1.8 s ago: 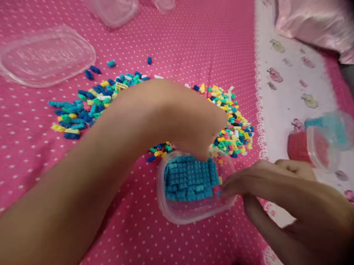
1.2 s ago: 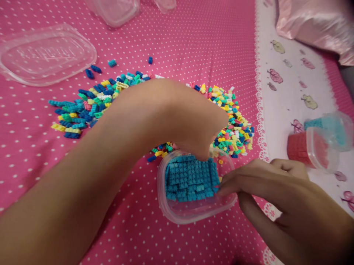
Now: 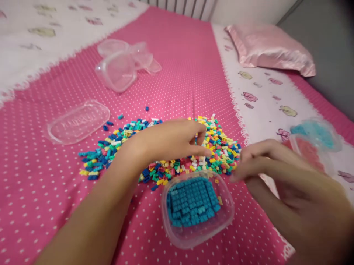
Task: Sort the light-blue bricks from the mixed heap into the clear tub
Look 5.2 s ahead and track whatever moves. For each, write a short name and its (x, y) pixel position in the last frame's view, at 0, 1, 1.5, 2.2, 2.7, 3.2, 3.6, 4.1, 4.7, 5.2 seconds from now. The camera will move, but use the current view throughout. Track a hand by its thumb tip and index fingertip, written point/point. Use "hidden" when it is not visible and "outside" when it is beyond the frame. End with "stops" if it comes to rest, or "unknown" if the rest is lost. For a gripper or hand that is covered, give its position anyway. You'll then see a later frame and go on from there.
small pale-blue brick: hidden hidden (204, 137) (228, 132) (237, 129) (239, 137) (239, 136) (239, 134) (235, 136) (212, 155)
left hand: (205, 156)/(197, 151) (203, 139)/(202, 138) (202, 137)/(207, 136) (199, 132)/(202, 128) (195, 134)/(200, 133) (184, 127)/(186, 120) (179, 124)/(184, 122) (178, 122)/(186, 120) (182, 130)/(186, 126) (189, 134)/(192, 134)
right hand: (244, 171)/(233, 181) (215, 137)/(207, 135) (218, 135)/(209, 134) (231, 133)/(231, 133) (239, 130)/(240, 130) (242, 136)/(241, 138) (242, 135)/(241, 138) (240, 135)/(240, 134) (235, 138)/(236, 137) (217, 156)/(216, 155)

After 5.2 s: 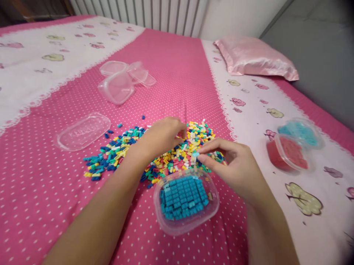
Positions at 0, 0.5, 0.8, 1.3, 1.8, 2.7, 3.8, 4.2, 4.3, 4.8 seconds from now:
small pale-blue brick: (196, 155) (167, 191) (165, 195) (159, 193) (161, 192) (163, 191) hidden hidden hidden hidden
left hand: (180, 139)/(183, 139) (179, 137)/(182, 139) (179, 137)/(183, 139) (179, 136)/(183, 137) (180, 136)/(182, 137) (177, 133)/(180, 136) (191, 140)/(190, 142) stops
right hand: (200, 156)/(199, 154) (171, 195)/(172, 197) (169, 194)/(170, 197) (161, 188)/(167, 197) (163, 183)/(168, 193) (183, 169)/(192, 173) (230, 136)/(223, 134) (226, 137)/(219, 136) (228, 136)/(220, 137) (225, 147)/(223, 141)

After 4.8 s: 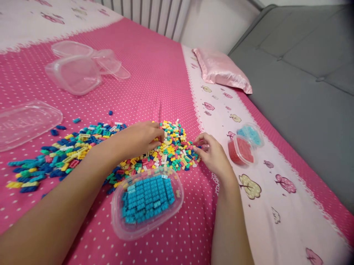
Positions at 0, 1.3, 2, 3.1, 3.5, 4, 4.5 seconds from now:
small light-blue brick: hidden hidden (187, 143) (171, 147) (124, 196) (129, 197) hidden
left hand: (160, 142)/(161, 144) (160, 142)/(161, 144) (166, 143)/(166, 144) (167, 147)/(166, 145) (152, 135)/(155, 136) (151, 136)/(154, 135) (136, 125)/(141, 128)
right hand: (194, 148)/(193, 143) (196, 152)/(186, 144) (190, 143)/(187, 137) (175, 148)/(174, 146) (134, 197)/(126, 202) (136, 199)/(128, 203) (172, 154)/(171, 153)

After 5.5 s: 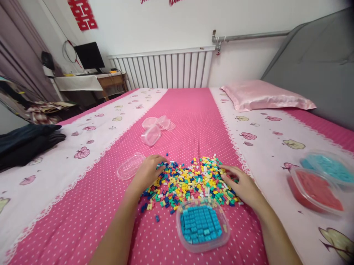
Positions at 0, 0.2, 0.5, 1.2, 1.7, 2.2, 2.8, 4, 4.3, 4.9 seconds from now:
small light-blue brick: hidden hidden hidden hidden hidden (197, 168) (207, 177) (203, 206) stops
left hand: (166, 165)/(169, 163) (171, 166)/(173, 164) (172, 166)/(172, 165) (188, 165)/(188, 165) (188, 165)/(189, 166) (197, 170)/(197, 169) (208, 182)/(204, 180) (198, 196)/(199, 197) stops
right hand: (222, 174)/(218, 167) (222, 175)/(218, 169) (222, 175)/(218, 168) (223, 170)/(224, 166) (222, 170)/(223, 167) (230, 173)/(222, 170) (207, 179)/(205, 176) (206, 202)/(207, 210) stops

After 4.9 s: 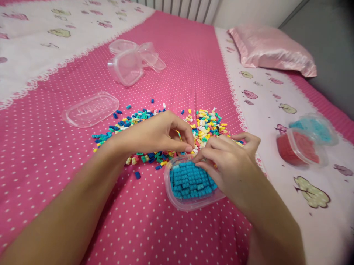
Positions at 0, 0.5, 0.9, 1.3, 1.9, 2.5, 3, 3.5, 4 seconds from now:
small light-blue brick: hidden hidden hidden hidden (204, 148) (201, 162) stops
left hand: (192, 152)/(191, 154) (192, 152)/(191, 154) (207, 149)/(203, 142) (209, 157)/(205, 139) (210, 156)/(202, 138) (199, 154)/(197, 145) (198, 155)/(197, 147) (200, 154)/(197, 145) (199, 150)/(194, 141)
right hand: (198, 155)/(199, 164) (197, 155)/(198, 166) (202, 149)/(206, 152) (203, 151)/(203, 145) (208, 151)/(204, 149) (206, 163)/(205, 165) (205, 163)/(204, 162) (208, 159)/(207, 163) (208, 155)/(205, 164)

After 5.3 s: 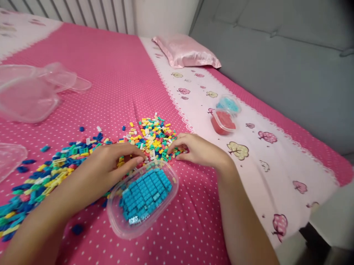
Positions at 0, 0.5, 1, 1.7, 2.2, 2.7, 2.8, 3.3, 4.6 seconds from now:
small light-blue brick: hidden hidden hidden hidden (182, 128) (185, 126) (184, 126) (184, 130) (180, 140)
right hand: (177, 157)/(167, 155) (178, 153)/(172, 154) (176, 153)/(171, 153) (175, 148)/(173, 148) (183, 129)/(183, 127) (185, 127)/(181, 125) (184, 127)/(179, 125) (181, 127)/(180, 133) (179, 142)/(177, 141)

